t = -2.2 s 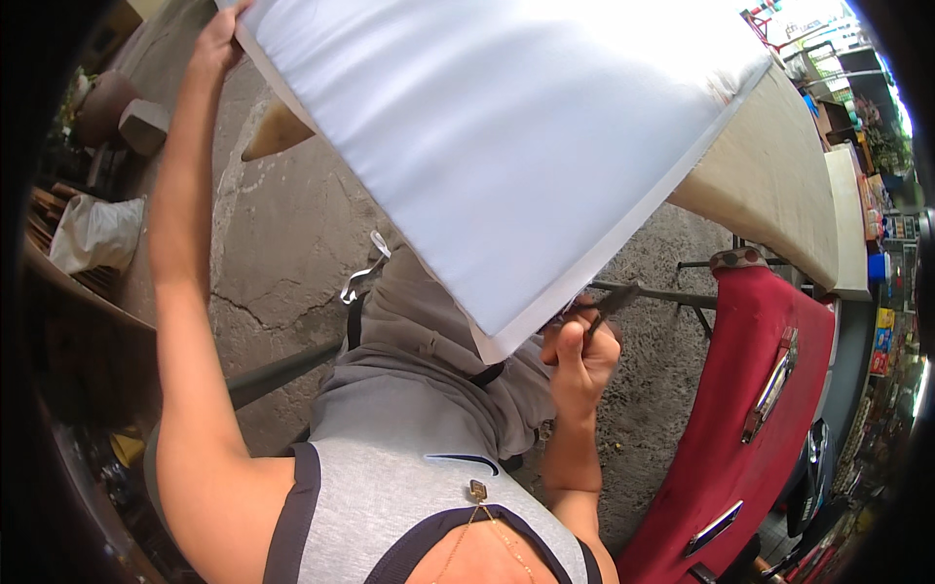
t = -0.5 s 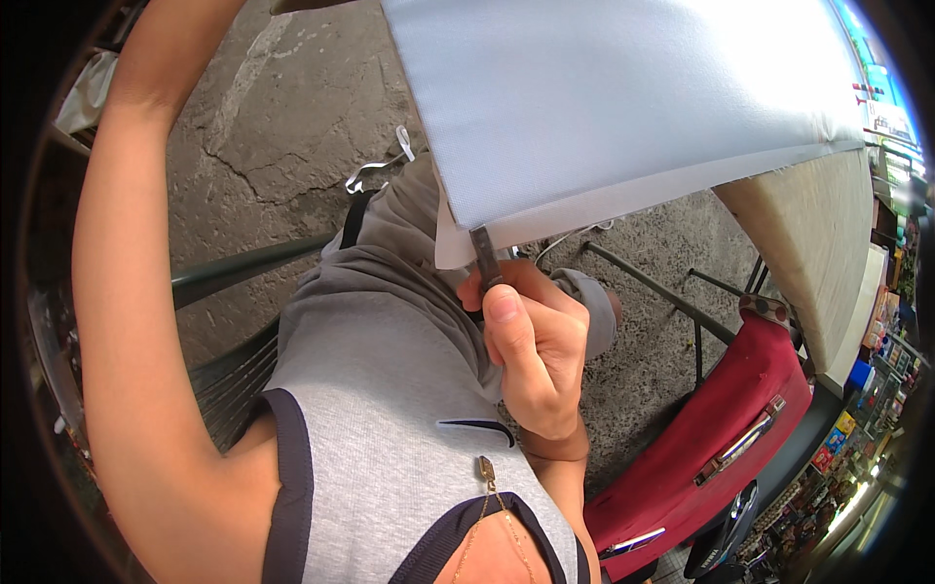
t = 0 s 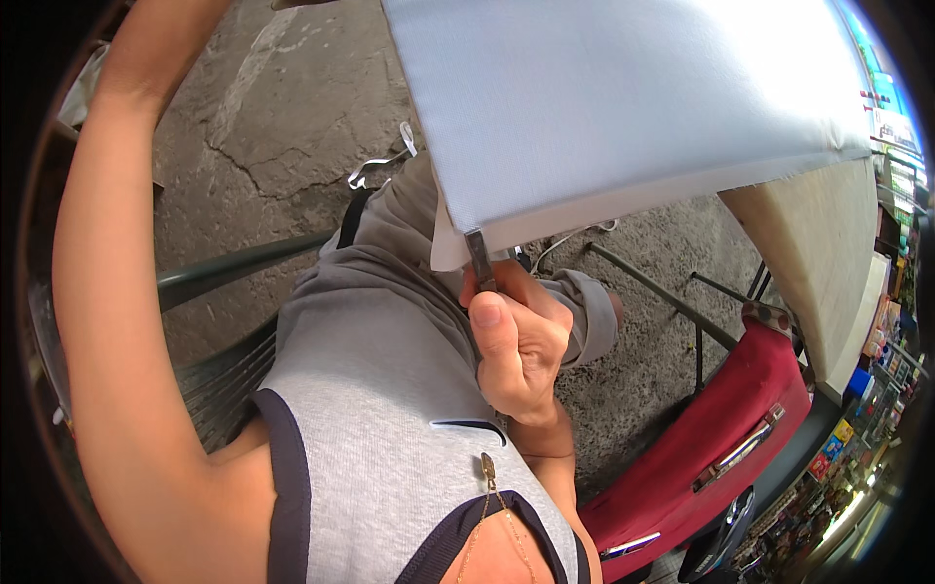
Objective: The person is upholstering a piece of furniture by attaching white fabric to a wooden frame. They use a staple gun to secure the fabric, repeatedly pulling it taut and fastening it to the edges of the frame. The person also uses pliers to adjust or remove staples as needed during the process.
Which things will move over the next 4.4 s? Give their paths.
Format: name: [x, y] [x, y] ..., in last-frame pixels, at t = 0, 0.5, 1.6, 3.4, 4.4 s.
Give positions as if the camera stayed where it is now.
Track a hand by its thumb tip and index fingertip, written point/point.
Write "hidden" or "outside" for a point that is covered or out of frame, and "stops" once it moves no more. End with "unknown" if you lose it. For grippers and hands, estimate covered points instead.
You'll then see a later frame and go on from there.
white fabric-covered frame: hidden hidden hidden [592, 65] [600, 32]
right hand: [470, 302]/[473, 321] [478, 297]/[476, 309] [472, 303]/[469, 308] [465, 264]/[467, 235] [439, 223]/[481, 186]

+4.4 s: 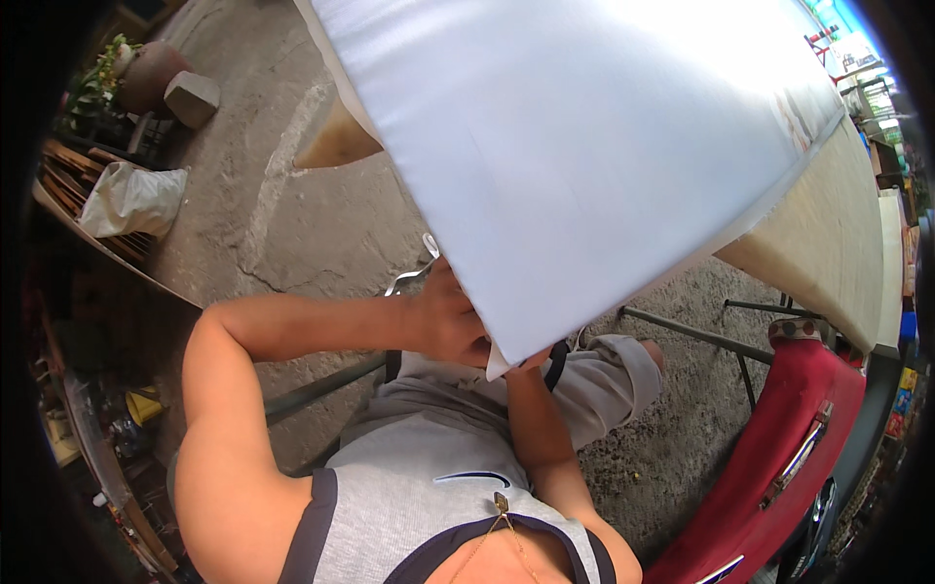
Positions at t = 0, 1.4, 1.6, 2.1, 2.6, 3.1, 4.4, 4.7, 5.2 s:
white fabric-covered frame: [577, 124] [582, 170] [581, 162] [568, 140] [561, 76] [526, 35] [559, 206] [559, 219] [552, 194]
left hand: [499, 353]/[511, 323] [474, 347]/[548, 303] [462, 332]/[535, 287] [452, 375]/[526, 320] [514, 338]/[549, 289] [522, 344]/[539, 305] [503, 320]/[514, 273] [515, 325]/[518, 290] [488, 299]/[509, 262]
right hand: [480, 336]/[509, 296] [512, 360]/[531, 317] [514, 361]/[534, 318] [521, 353]/[536, 320] [539, 353]/[551, 307] [388, 61]/[385, 17] [499, 354]/[509, 337] [510, 362]/[509, 321] [510, 358]/[514, 316]

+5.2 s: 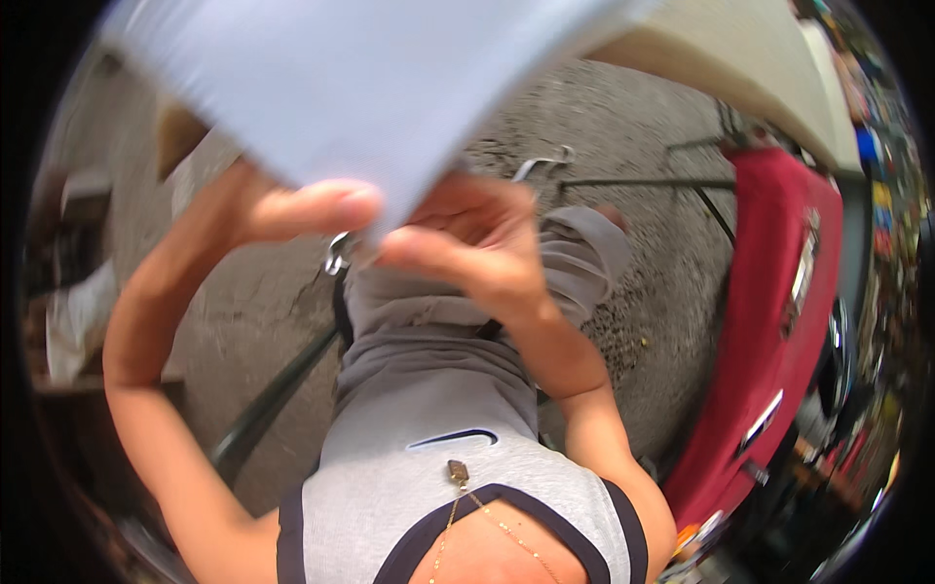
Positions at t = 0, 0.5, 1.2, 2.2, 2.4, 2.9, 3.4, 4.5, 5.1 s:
white fabric-covered frame: [365, 66] [343, 37] [404, 94] [441, 89] [436, 92] [430, 96] [420, 99] [407, 81] [366, 99]
metal staple gun: [801, 274] [801, 274] [815, 282] [488, 300] [479, 291] [485, 290] [475, 294] [532, 284] [573, 326]
left hand: [349, 205]/[370, 162] [306, 216]/[316, 201] [356, 213]/[364, 160] [338, 217]/[352, 171] [334, 217]/[349, 177] [331, 226]/[351, 183] [332, 236]/[347, 204] [353, 215]/[367, 161] [319, 350]/[365, 228]
right hand: [396, 255]/[385, 209] [795, 236]/[814, 236] [837, 271]/[826, 288] [456, 287]/[464, 259] [453, 279]/[458, 255] [456, 282]/[459, 259] [457, 278]/[459, 262] [543, 317]/[560, 298] [570, 335]/[578, 331]

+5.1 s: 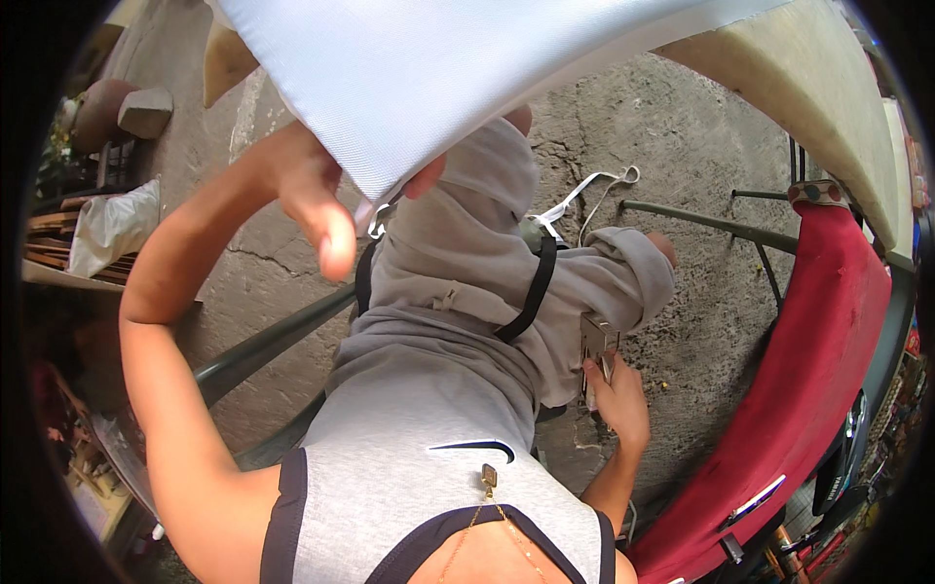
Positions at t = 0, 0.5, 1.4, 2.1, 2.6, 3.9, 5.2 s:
white fabric-covered frame: [431, 51] [425, 45] [425, 45] [425, 45] outside outside [524, 18]
red-handled pliers: hidden [444, 233] [308, 211] [319, 203] [349, 206] [589, 357] [482, 226]
metal staple gun: [598, 355] [622, 333] [622, 236] [618, 256] [698, 293] [847, 119] [847, 119]
left hand: [312, 307]/[402, 191] [474, 327]/[493, 305] [283, 186]/[360, 194] [349, 220]/[398, 216] [419, 215]/[425, 210] [585, 450]/[570, 349] outside
right hand: [591, 363]/[601, 360] [618, 345]/[615, 338] [603, 268]/[620, 221] [601, 277]/[616, 243] [639, 316]/[707, 273] [600, 402]/[565, 384] [461, 264]/[501, 276]

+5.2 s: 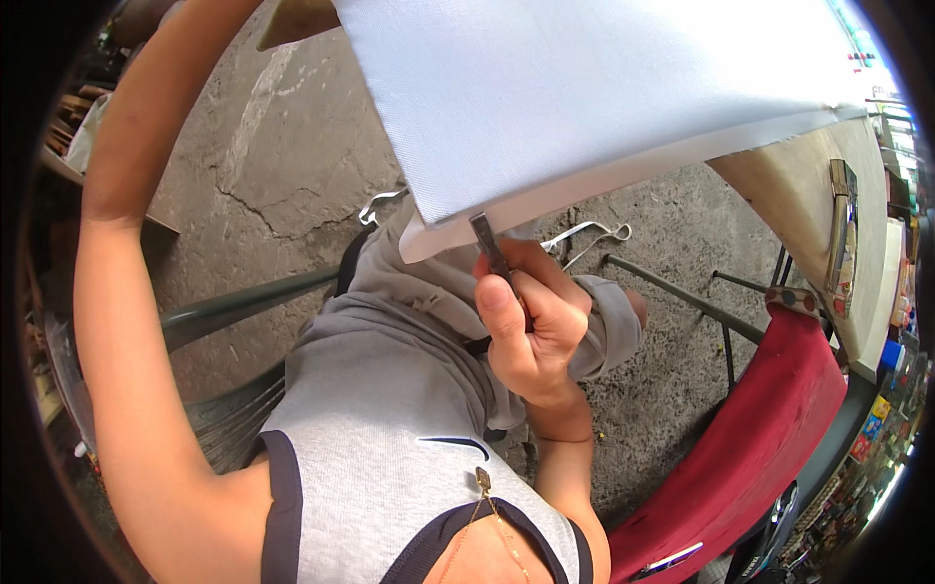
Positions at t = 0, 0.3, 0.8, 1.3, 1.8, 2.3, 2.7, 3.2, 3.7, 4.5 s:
white fabric-covered frame: [584, 73] [580, 84] [570, 84] [556, 84] [550, 99] [496, 68] stops
red-handled pliers: [495, 257] [490, 270] [493, 270] [486, 258] [477, 245] [603, 329] [592, 357] [586, 369] [575, 359] [570, 308]
right hand: [470, 286]/[497, 305] [482, 301]/[499, 303] [468, 293]/[489, 282] [473, 245]/[460, 235] [471, 273]/[474, 283] [642, 352]/[578, 386] [636, 366]/[580, 356] [598, 388]/[550, 362] [563, 358]/[528, 358] [600, 333]/[548, 328]

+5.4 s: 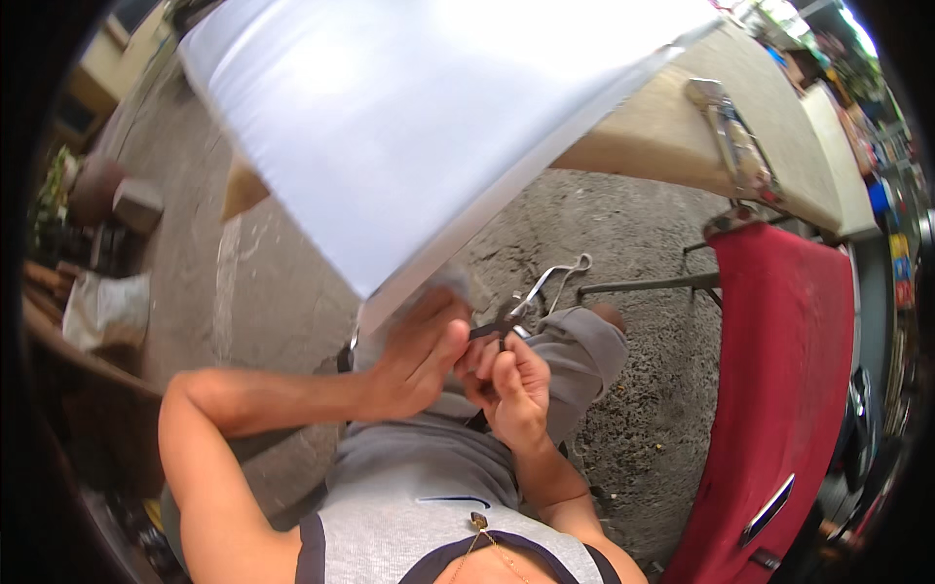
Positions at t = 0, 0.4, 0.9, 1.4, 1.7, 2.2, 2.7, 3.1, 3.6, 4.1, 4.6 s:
white fabric-covered frame: [416, 95] [416, 95] [424, 157] [419, 165] [421, 162] [421, 162] [421, 168] [418, 172] [416, 183] [420, 179] [426, 166]
red-handled pliers: [497, 330] [471, 312] [436, 313] [432, 313] [430, 314] [429, 313] [436, 312] [443, 313] hidden hidden hidden
left hand: [463, 336]/[463, 343] [386, 355]/[382, 275] [380, 328]/[380, 318] [376, 338]/[380, 315] [442, 349]/[439, 294] [468, 342]/[452, 303] [466, 323]/[450, 299] [477, 314]/[471, 280] [454, 328]/[461, 292] [391, 262]/[392, 217] [388, 242]/[388, 191]
right hand: [506, 359]/[474, 354] [469, 336]/[449, 326] [427, 333]/[439, 323] [418, 329]/[436, 324] [456, 323]/[440, 295] [481, 353]/[444, 266] [487, 251]/[434, 205] [443, 232]/[419, 205] [429, 232]/[409, 208] [433, 237]/[424, 229] [402, 297]/[414, 266]

